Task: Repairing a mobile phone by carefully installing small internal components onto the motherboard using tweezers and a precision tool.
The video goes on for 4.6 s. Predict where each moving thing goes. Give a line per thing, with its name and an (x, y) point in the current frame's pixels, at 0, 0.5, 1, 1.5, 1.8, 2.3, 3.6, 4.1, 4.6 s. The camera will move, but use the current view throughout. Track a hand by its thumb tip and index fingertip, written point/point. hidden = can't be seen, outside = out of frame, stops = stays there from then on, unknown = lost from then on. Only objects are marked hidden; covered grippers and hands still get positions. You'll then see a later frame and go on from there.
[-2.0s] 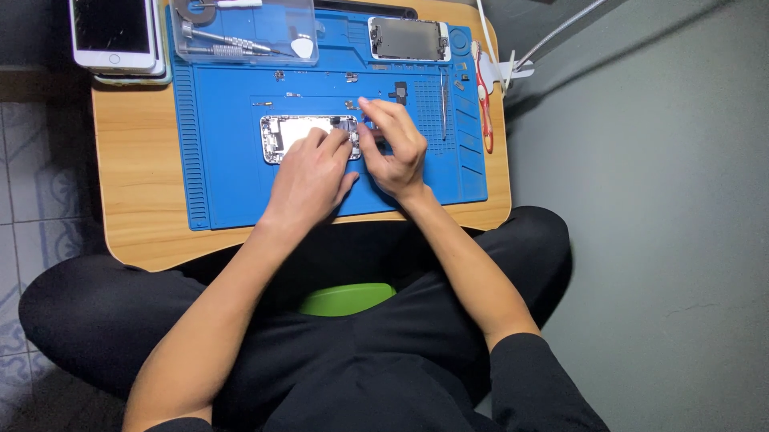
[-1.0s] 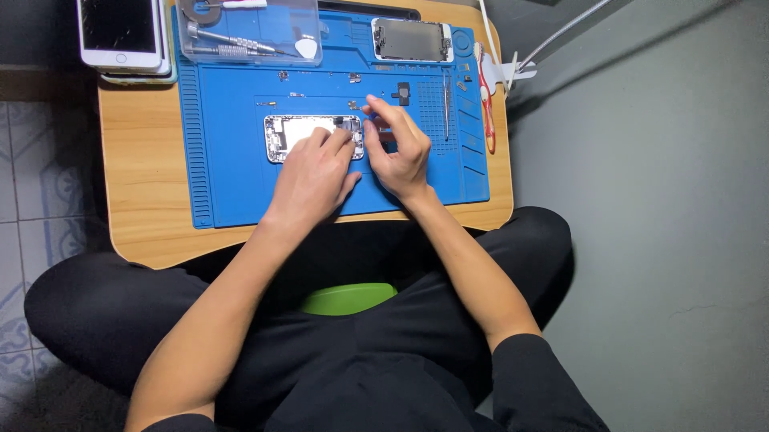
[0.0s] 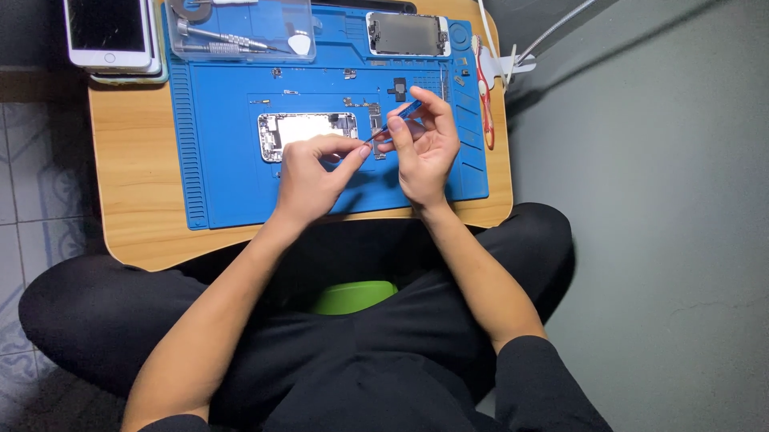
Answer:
blue-handled precision screwdriver: (394, 121) (399, 115) (315, 45) (280, 38) (259, 34) (226, 27) stops
curved metal tweezers: (442, 84) (442, 84) (442, 84) (442, 84) (442, 84) hidden (442, 122) (425, 128) (414, 131)
left hand: (365, 150)/(369, 145) (351, 139)/(355, 138) (345, 129)/(341, 129) (335, 127)/(340, 125) (344, 134)/(341, 133) (357, 143)/(354, 137) (359, 141)/(354, 139) (361, 141)/(358, 143) (362, 146)/(361, 147)
right hand: (395, 120)/(415, 88) (408, 113)/(423, 96) (330, 53)/(324, 47) (237, 23)/(228, 16) (252, 17)/(237, 11) (429, 90)/(431, 80) (412, 115)/(405, 99) (401, 123)/(384, 132) (390, 126)/(379, 139)

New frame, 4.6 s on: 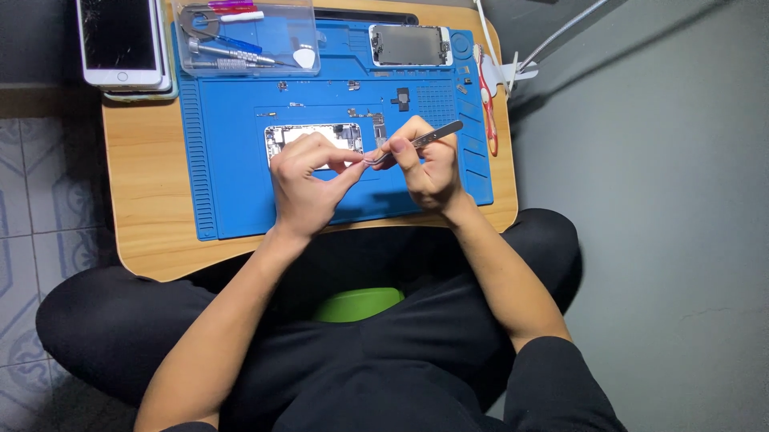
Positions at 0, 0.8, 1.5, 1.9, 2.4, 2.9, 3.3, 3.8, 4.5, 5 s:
curved metal tweezers: (416, 143) (413, 142) (411, 142) (367, 192) (346, 207) (345, 208) (347, 205) (345, 205) (441, 120) (464, 107)
left hand: (365, 158)/(364, 159) (367, 162)/(365, 162) (357, 160)/(354, 155) (309, 152)/(309, 138) (317, 162)/(310, 161) (319, 159)/(312, 160) (315, 156)/(312, 155) (317, 157)/(314, 154) (326, 157)/(319, 151) (360, 174)/(353, 155)
right hand: (392, 139)/(381, 151) (390, 139)/(381, 158) (385, 138)/(377, 151) (342, 190)/(348, 200) (324, 205)/(328, 211) (323, 206)/(327, 211) (324, 203)/(330, 211) (321, 202)/(327, 210) (428, 112)/(422, 98) (460, 99)/(462, 81)

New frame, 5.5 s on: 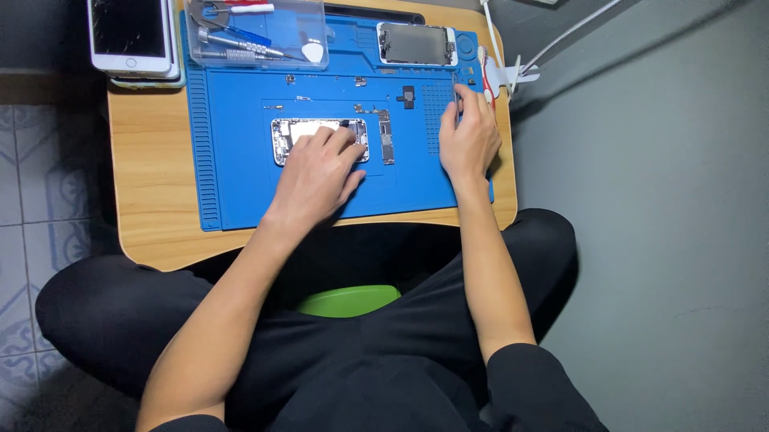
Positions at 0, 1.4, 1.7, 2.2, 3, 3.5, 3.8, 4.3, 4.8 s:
blue-handled precision screwdriver: (242, 35) hidden hidden (401, 102) (385, 130) (377, 132) stops
right hand: (454, 103)/(456, 90) (248, 32)/(263, 34) (263, 20)/(270, 20) (390, 103)/(392, 88) (379, 136)/(387, 118) (371, 137)/(379, 118) (371, 138)/(379, 118) (370, 139)/(377, 118) (371, 137)/(374, 135)

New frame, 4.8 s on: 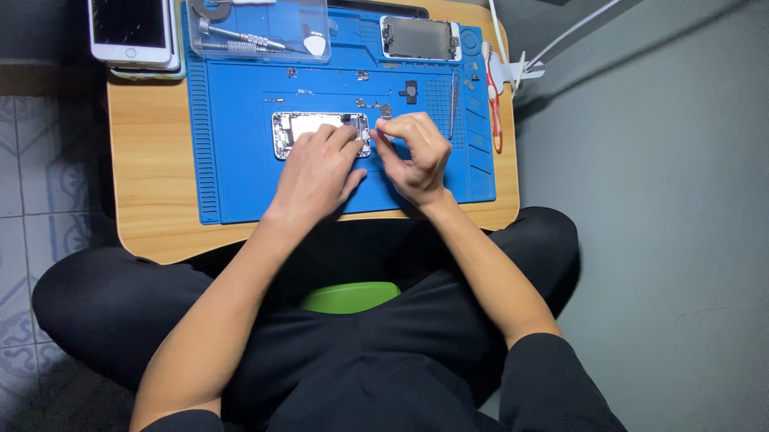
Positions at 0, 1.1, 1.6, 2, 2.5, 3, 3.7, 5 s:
blue-handled precision screwdriver: (376, 130) (372, 127) (375, 119) (373, 123) (376, 121) (374, 128) (380, 123) (415, 112)
left hand: (360, 171)/(360, 146) (359, 169)/(360, 145) (359, 171)/(360, 144) (361, 170)/(361, 145) (360, 171)/(362, 145) (360, 171)/(360, 146) (362, 167)/(359, 147) (365, 134)/(368, 141)
right hand: (372, 129)/(375, 128) (371, 129)/(370, 115) (379, 124)/(373, 105) (376, 125)/(371, 110) (378, 123)/(373, 105) (376, 126)/(372, 113) (384, 122)/(380, 102) (414, 105)/(424, 93)

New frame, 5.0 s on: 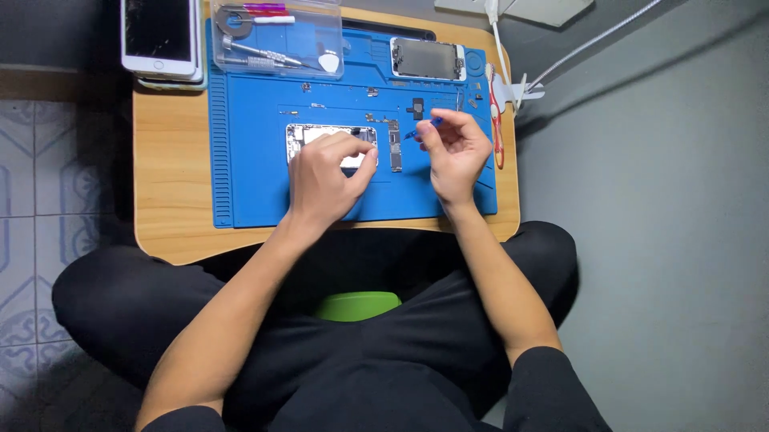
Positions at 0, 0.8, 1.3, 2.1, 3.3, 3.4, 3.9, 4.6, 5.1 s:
blue-handled precision screwdriver: (422, 128) (328, 75) (269, 41) stops
curved metal tweezers: (459, 101) (459, 101) (459, 101) hidden (451, 139) (446, 142) (432, 148) stops
left hand: (374, 147)/(377, 154) (372, 149)/(369, 152) (374, 149)/(377, 149) (375, 151)/(377, 152) (383, 159)/(388, 161) (383, 160)/(388, 162) (381, 162)/(386, 163) (383, 161)/(387, 165) (378, 157)/(379, 151)
right hand: (420, 121)/(430, 110) (278, 39)/(273, 36) (342, 49)/(338, 45) (458, 113)/(453, 114) (440, 139)/(422, 148) (436, 140)/(417, 150) (414, 146)/(401, 153) stops

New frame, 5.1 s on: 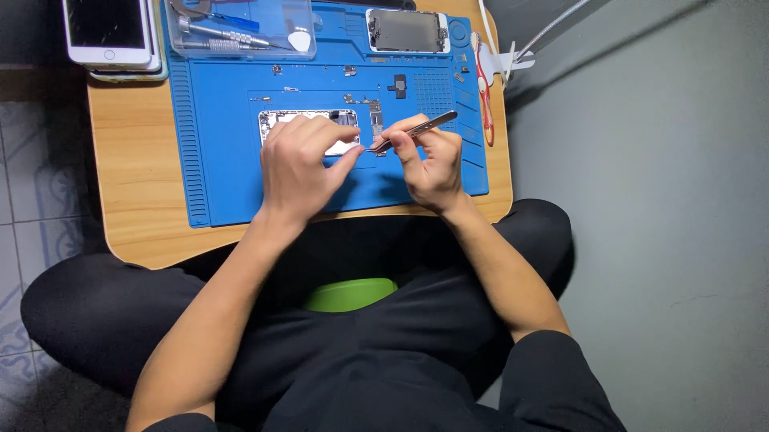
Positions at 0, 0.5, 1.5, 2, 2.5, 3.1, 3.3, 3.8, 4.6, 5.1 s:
curved metal tweezers: (415, 131) (368, 179) (353, 191) stops
left hand: (358, 142)/(358, 136) (316, 142)/(314, 136) (321, 139)/(314, 138) stops
right hand: (390, 130)/(379, 137) (348, 181)/(346, 185) (337, 195)/(334, 192) (336, 195)/(335, 192) (341, 195)/(339, 191) (340, 199)/(338, 196) (340, 200)/(337, 196) (336, 201)/(334, 197) (337, 197)/(335, 191) (337, 197)/(336, 191)

